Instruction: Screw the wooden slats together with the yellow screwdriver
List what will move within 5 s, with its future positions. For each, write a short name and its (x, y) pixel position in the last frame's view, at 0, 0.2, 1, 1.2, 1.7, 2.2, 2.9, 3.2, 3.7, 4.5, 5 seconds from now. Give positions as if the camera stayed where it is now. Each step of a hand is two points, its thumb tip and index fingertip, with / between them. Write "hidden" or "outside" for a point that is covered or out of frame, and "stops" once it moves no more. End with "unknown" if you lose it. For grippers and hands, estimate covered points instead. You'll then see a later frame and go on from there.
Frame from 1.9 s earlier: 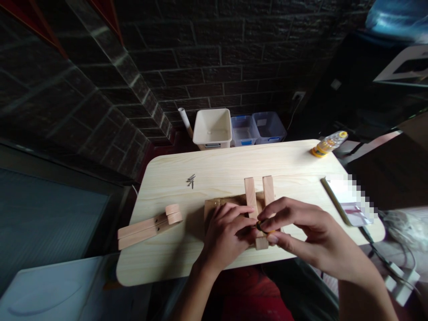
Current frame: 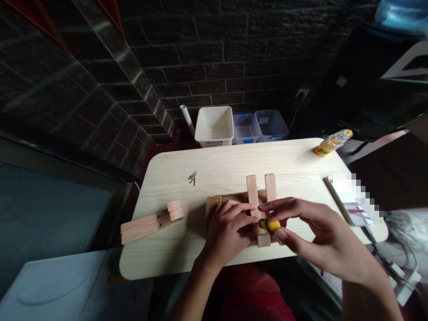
yellow and black screwdriver: (270, 225) (269, 224) (272, 219) (267, 225) (266, 226) (265, 225) (267, 225) (267, 228) (262, 229) (259, 225) (257, 225)
right hand: (276, 236)/(269, 227) (276, 236)/(265, 232) (282, 232)/(275, 225) (277, 239)/(265, 236) (275, 237)/(264, 230) (275, 237)/(266, 230) (273, 238)/(265, 234) (273, 239)/(267, 238) (266, 242)/(257, 237) (268, 236)/(249, 224) (267, 238)/(256, 232)

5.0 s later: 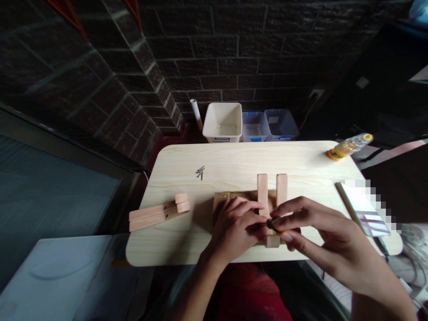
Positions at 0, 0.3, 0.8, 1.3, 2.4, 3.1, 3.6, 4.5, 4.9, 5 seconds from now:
yellow and black screwdriver: (274, 225) (277, 226) (279, 225) (276, 225) (280, 225) (283, 232) (283, 231) (282, 229) stops
right hand: (283, 239)/(274, 232) (283, 239)/(277, 234) (285, 237)/(282, 230) (288, 238)/(276, 233) (291, 238)/(285, 233) (290, 248)/(278, 238) (288, 247)/(282, 239) (288, 243)/(277, 233) (289, 239)/(281, 229) (291, 235)/(282, 229)

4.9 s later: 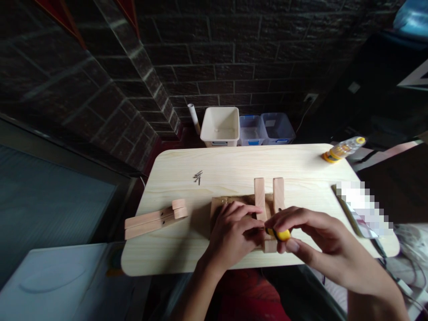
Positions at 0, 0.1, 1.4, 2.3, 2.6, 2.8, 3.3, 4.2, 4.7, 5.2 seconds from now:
right hand: (285, 245)/(276, 236) (287, 241)/(277, 235) (280, 248)/(267, 234) (287, 247)/(273, 239) (285, 248)/(278, 242) (284, 251)/(277, 242) (286, 246)/(265, 235) (278, 245)/(270, 234) (279, 241)/(268, 235) (283, 244)/(272, 241)

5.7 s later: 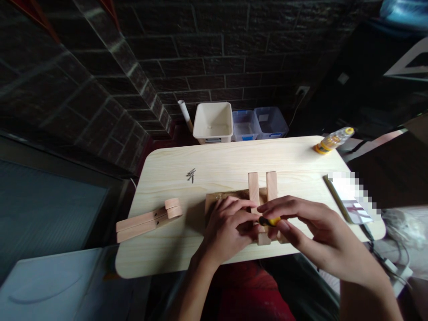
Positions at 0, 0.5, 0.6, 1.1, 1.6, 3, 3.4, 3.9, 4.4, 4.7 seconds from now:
yellow and black screwdriver: (269, 220) (266, 221) (267, 221) (263, 237) (266, 233) (275, 224) (273, 231) (270, 239) (268, 238) (266, 239)
right hand: (278, 230)/(265, 225) (273, 231)/(265, 224) (274, 231)/(265, 224) (268, 251)/(252, 243) (273, 245)/(253, 234) (278, 238)/(263, 223) (278, 248)/(259, 233) (271, 256)/(259, 244) (264, 255)/(259, 242) (271, 248)/(252, 243)

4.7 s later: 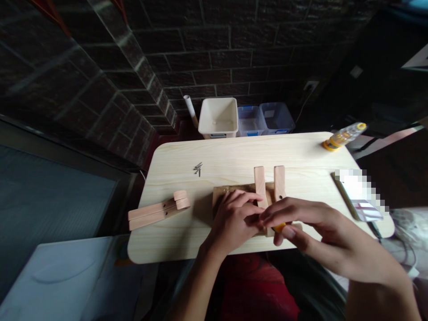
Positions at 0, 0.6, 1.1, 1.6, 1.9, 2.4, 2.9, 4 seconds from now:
yellow and black screwdriver: (277, 226) (277, 225) (276, 222) (277, 221) (280, 220) (278, 218) (279, 216) (277, 220)
right hand: (282, 236)/(264, 230) (279, 240)/(275, 233) (283, 229)/(270, 225) (282, 234)/(276, 226) (281, 233)/(278, 225) (286, 223)/(273, 221) (286, 230)/(284, 221) (280, 235)/(278, 224)

